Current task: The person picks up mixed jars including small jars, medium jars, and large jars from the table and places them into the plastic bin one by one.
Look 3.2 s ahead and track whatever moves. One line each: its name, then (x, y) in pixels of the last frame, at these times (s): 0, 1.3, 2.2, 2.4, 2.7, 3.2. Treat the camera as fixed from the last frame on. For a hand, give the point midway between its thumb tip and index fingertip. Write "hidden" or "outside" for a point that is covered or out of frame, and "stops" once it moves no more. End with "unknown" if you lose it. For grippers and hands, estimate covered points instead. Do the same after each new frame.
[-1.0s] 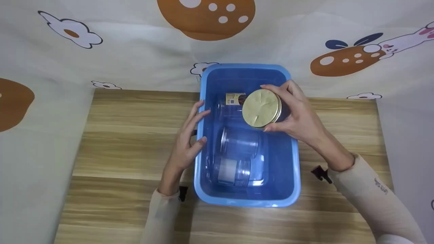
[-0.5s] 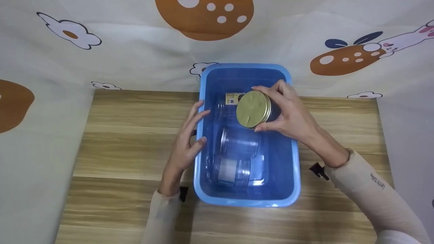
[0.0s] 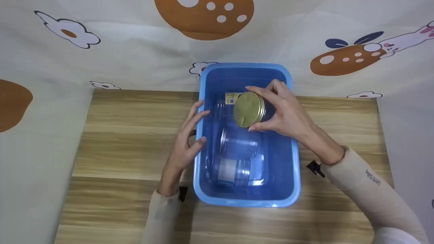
clear jar with gold lid: (256, 110) (243, 114) (241, 115) stops
right hand: (244, 113) (226, 116) (222, 117) (222, 117) (221, 118) (221, 120)

